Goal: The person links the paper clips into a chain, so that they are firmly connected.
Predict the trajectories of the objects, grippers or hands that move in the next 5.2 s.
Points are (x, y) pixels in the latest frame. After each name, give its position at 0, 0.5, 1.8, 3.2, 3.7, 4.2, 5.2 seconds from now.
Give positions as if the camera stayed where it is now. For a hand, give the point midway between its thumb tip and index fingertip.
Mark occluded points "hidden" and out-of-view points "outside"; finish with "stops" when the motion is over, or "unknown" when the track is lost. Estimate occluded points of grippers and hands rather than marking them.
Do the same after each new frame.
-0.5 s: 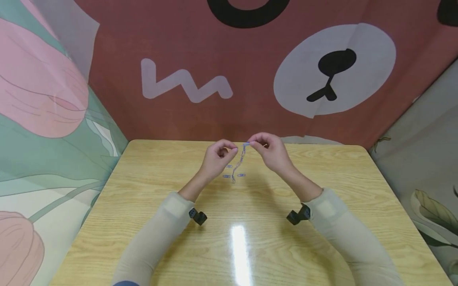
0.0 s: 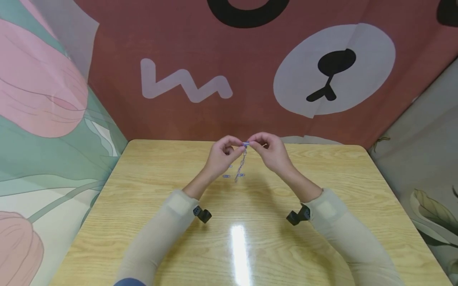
blue paper clip chain: (242, 163) (238, 165) (226, 170) stops
blue paper clip: (246, 144) (246, 146) (235, 151) stops
blue paper clip: (241, 175) (241, 175) (241, 175) (241, 175) (240, 175) (242, 173) (248, 154)
left hand: (246, 147) (243, 148) (232, 151) stops
right hand: (251, 143) (250, 145) (245, 161) (243, 175) (241, 176) (242, 173) (251, 155)

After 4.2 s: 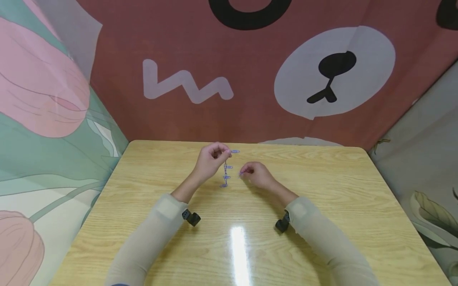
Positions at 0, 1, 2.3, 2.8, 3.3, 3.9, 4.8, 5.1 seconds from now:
blue paper clip chain: (225, 171) (227, 171) (229, 172) (228, 171) (228, 171) (240, 168) (229, 174) (227, 175)
blue paper clip: (243, 174) (249, 155) (242, 152) (245, 150) (244, 147) (244, 147) (239, 152) (237, 154)
right hand: (243, 174) (252, 156) (245, 151) (248, 149) (248, 147) (248, 147) (243, 151) (241, 154)

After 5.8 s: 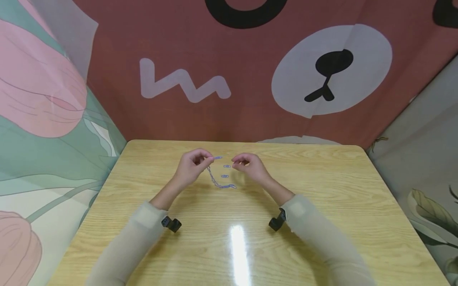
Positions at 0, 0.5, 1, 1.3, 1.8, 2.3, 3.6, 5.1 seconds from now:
blue paper clip: (225, 176) (225, 176) (225, 176) (224, 177) (224, 176) (223, 178) (231, 161) (222, 156)
right hand: (234, 164) (229, 175) (226, 177) (226, 178) (225, 177) (226, 178) (234, 162) (224, 156)

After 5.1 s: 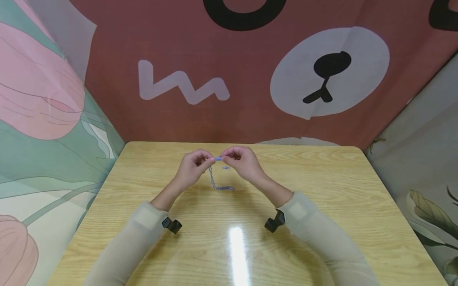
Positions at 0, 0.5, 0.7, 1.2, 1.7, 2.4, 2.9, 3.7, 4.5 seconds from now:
blue paper clip chain: (214, 184) (214, 184) (214, 183) (213, 183) (213, 182) (223, 177) (222, 178) (219, 179) (217, 181)

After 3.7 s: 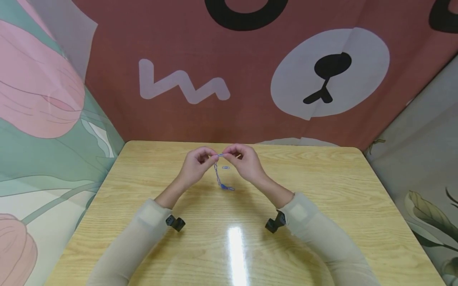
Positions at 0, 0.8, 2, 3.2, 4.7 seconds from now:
blue paper clip: (225, 168) (225, 168) (225, 167) (227, 165) (223, 154)
right hand: (225, 155) (230, 154) (227, 166) (229, 164) (226, 155)

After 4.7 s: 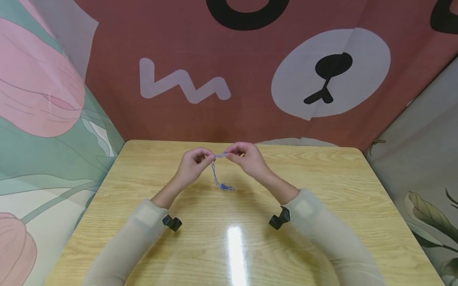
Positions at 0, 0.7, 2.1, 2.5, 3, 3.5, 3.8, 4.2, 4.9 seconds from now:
blue paper clip chain: (216, 180) (217, 180) (221, 176) (224, 176) (223, 176) (220, 176) (220, 175) (214, 176) (204, 180)
blue paper clip: (224, 154) (222, 155) (226, 153) (224, 153) (224, 154) (223, 152) (223, 150) (219, 146) (202, 149)
left hand: (215, 158) (216, 158) (216, 159) (219, 155) (223, 155) (222, 153) (222, 151) (218, 147) (199, 151)
right hand: (227, 155) (224, 156) (229, 153) (228, 154) (227, 154) (227, 153) (230, 152) (235, 153) (240, 161)

